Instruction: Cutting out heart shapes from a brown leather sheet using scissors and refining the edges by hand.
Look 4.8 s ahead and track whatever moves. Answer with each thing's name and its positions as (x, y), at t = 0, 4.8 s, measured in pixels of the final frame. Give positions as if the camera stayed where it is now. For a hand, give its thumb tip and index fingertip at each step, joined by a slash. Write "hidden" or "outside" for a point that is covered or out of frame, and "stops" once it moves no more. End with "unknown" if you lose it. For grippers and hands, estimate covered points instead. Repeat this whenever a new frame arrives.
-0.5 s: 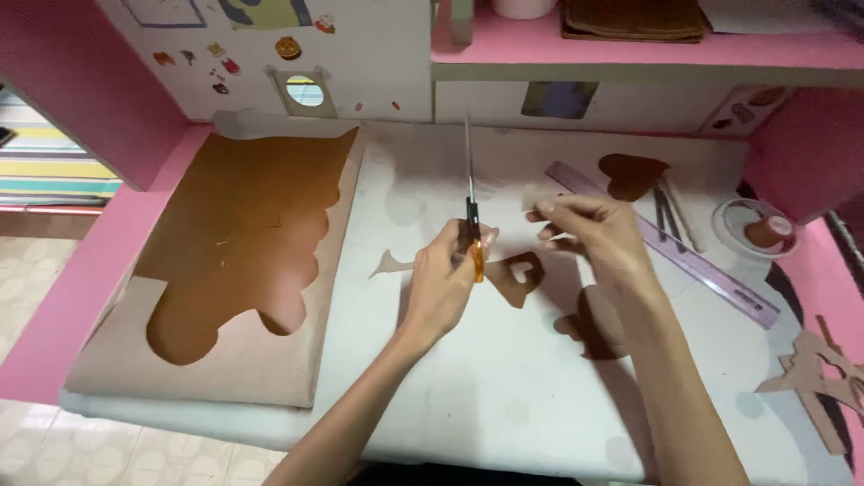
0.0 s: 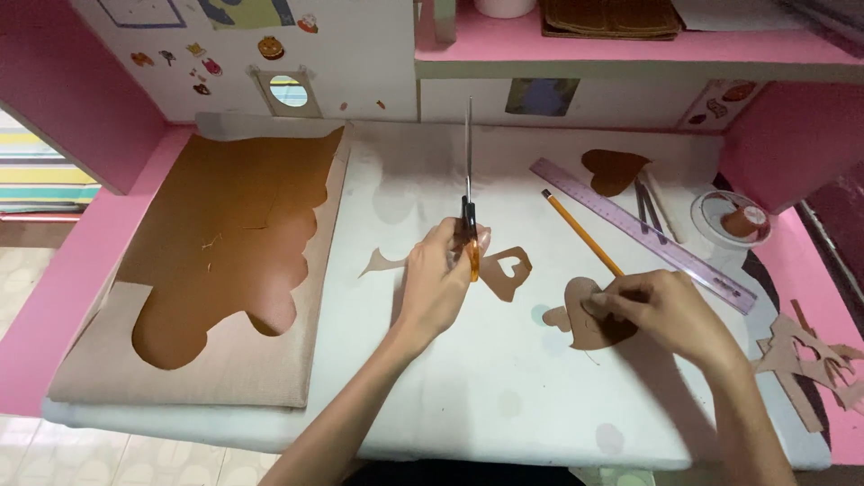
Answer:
small beige leather heart: (594, 305) (609, 317)
left hand: (477, 240)/(483, 239) (487, 269)/(481, 249)

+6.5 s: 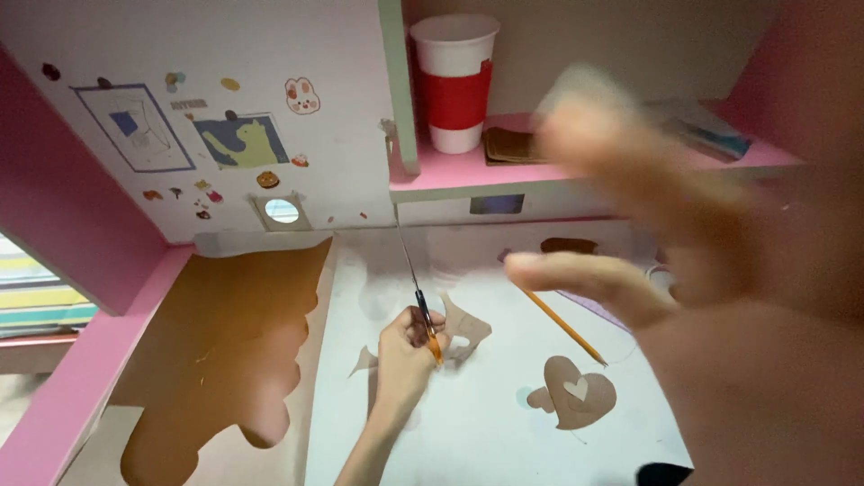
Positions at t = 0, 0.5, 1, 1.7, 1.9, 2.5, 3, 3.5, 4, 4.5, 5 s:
orange-handled scissors: (421, 302) (402, 299) (452, 320) (446, 267) (444, 267) (441, 269) (443, 268) (438, 266) (441, 264) stops
leather scrap with heart-shaped holes: (463, 328) (457, 306) (496, 246) (466, 191) (466, 194) (462, 207) (465, 204) (457, 212) stops
left hand: (446, 335)/(441, 325) (437, 318)/(427, 311) (469, 345)/(474, 334) (462, 299)/(449, 278) (458, 299)/(441, 289) (457, 293)/(444, 279) (456, 294)/(435, 264) stops
right hand: (800, 237)/(641, 115) (457, 307)/(458, 313) (503, 266)/(505, 256) (460, 211)/(461, 212) (459, 213)/(451, 209) (452, 224)/(461, 223) (457, 224)/(470, 218) (450, 232)/(466, 228) (452, 229)/(465, 225) (458, 223)/(466, 224) (461, 220)/(472, 227)

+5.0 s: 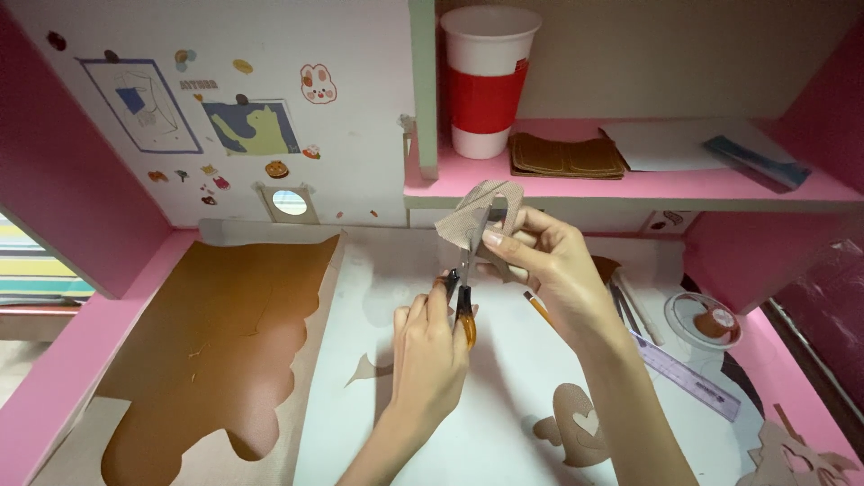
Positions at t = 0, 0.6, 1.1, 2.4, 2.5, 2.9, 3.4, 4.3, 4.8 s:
left hand: (467, 311)/(448, 279) (463, 312)/(459, 311) (466, 309)/(462, 307) (466, 316)/(443, 281) (466, 313)/(444, 282) (464, 308)/(449, 285) (465, 309)/(450, 284) (463, 314)/(456, 294) (453, 322)/(452, 289)
right hand: (487, 236)/(498, 246) (478, 242)/(483, 237) (467, 250)/(491, 250) (473, 251)/(486, 246) (472, 253)/(487, 248) (471, 253)/(491, 254) (477, 248)/(493, 254) (489, 241)/(515, 251) (497, 238)/(517, 246)

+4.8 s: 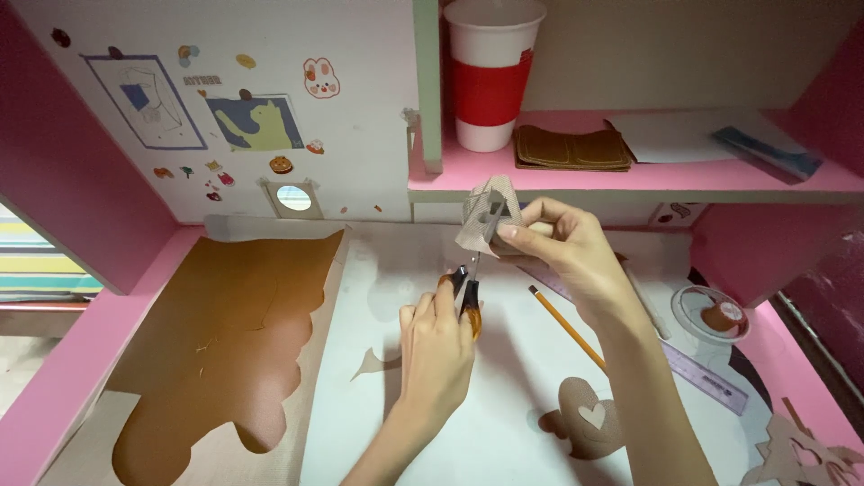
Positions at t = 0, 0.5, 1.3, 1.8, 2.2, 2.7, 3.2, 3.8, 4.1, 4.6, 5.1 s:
orange-handled scissors: (471, 267) (475, 270) (490, 275) stops
leather scrap with heart-shaped holes: (489, 215) (493, 216) (517, 204) (495, 230) (496, 235) (506, 240) (508, 243) (492, 236) (491, 231) (508, 247) (514, 252)
left hand: (458, 315)/(457, 283) (460, 314)/(461, 289) (487, 323)/(478, 291) (483, 321)/(474, 294) (475, 322)/(479, 289) (474, 318)/(474, 291) (473, 317)/(474, 302) (470, 322)/(488, 313) (490, 318)/(487, 309) (480, 319)/(465, 280) (478, 318)/(478, 284)
right hand: (502, 230)/(523, 239) (510, 229)/(524, 233) (528, 219)/(535, 194) (511, 247)/(513, 195) (516, 248)/(518, 196) (526, 250)/(524, 198) (534, 255)/(527, 204) (514, 247)/(510, 216) (504, 234)/(507, 233) (520, 236)/(509, 242) (534, 238)/(533, 248)

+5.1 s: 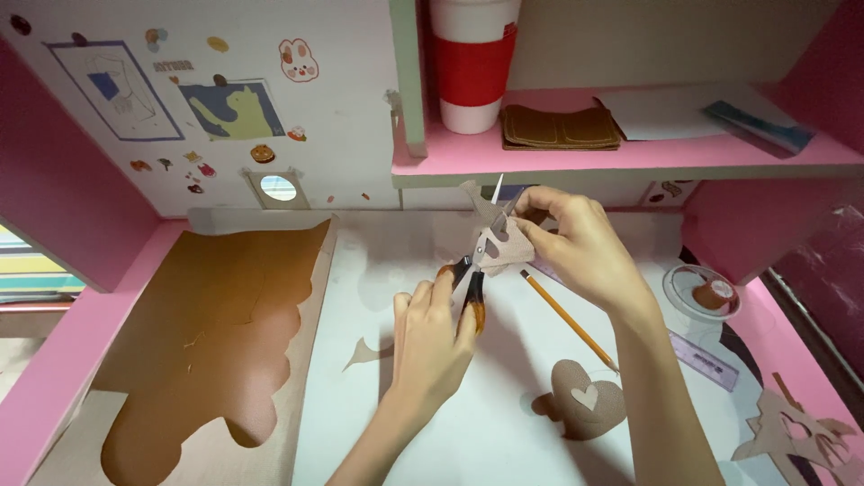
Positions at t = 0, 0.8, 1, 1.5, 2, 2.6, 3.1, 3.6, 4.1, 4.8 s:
orange-handled scissors: (477, 259) (474, 261) (476, 261) (475, 262) (473, 258) (472, 258) (473, 258) (480, 264) (462, 260) (466, 286)
leather scrap with heart-shaped holes: (501, 236) (499, 240) (502, 241) (495, 236) (494, 240) (492, 245) (499, 251) (509, 256) (456, 369) (456, 369)
tiny beige leather heart: hidden hidden hidden hidden hidden hidden hidden hidden (523, 225) (543, 315)
left hand: (466, 306)/(466, 271) (459, 303)/(463, 289) (459, 304)/(465, 295) (470, 306)/(473, 291) (469, 310)/(461, 282) (467, 309)/(461, 277) (467, 305)/(458, 275) (469, 305)/(459, 273) (471, 298)/(465, 282) (453, 293)/(444, 269)
right hand: (521, 222)/(520, 232) (516, 222)/(510, 232) (517, 223)/(516, 232) (495, 228)/(490, 225) (491, 227)/(487, 226) (494, 231)/(488, 226) (507, 232)/(494, 227) (510, 229)/(508, 231) (527, 231)/(514, 229) (540, 317)/(548, 322)

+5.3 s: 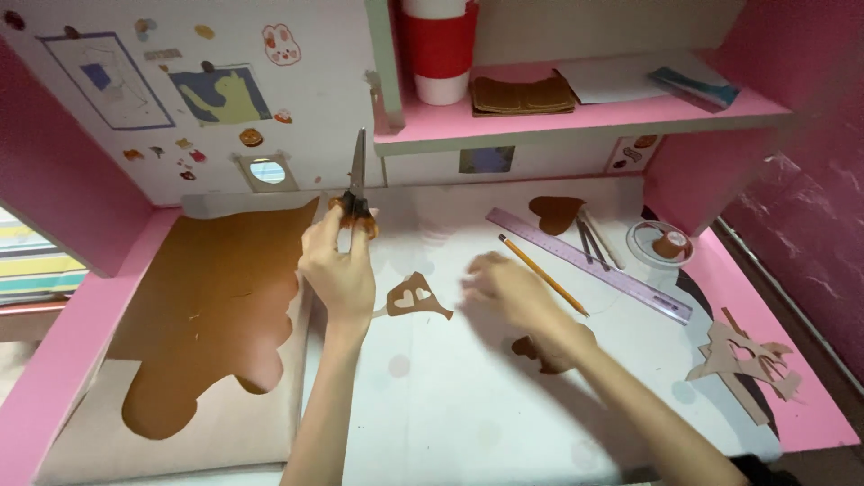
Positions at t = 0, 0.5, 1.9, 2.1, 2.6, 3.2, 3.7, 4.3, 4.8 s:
orange-handled scissors: (355, 197) (357, 238) (377, 272) (374, 268) (381, 273) stops
leather scrap with heart-shaped holes: (416, 297) (411, 321) (769, 343) stops
large brown leather heart: (560, 354) (560, 354) (560, 354) (555, 341) (511, 338) (451, 331) (451, 343) (464, 355) (464, 355)
small beige leather heart: (559, 335) (559, 335) (559, 337) (557, 338) (511, 332) (459, 314) (453, 333) (458, 323) (457, 332)
tiny beige leather heart: (534, 289) (552, 321) (552, 321) (552, 321) hidden hidden hidden hidden hidden
left hand: (370, 220)/(351, 207) (359, 266)/(347, 247) (365, 296)/(363, 295) (395, 298)/(378, 293) (511, 360)/(482, 339) (524, 372)/(508, 353) (503, 371)/(505, 368) (455, 319)/(457, 332) (440, 316)/(447, 310)
right hand: (466, 295)/(466, 276) (415, 322)/(419, 315) (555, 340)/(573, 328) (551, 343)/(565, 328) (509, 328)/(513, 321) (452, 321)/(451, 309) (447, 339)/(453, 328) (459, 321)/(466, 322) (489, 301)/(489, 310)

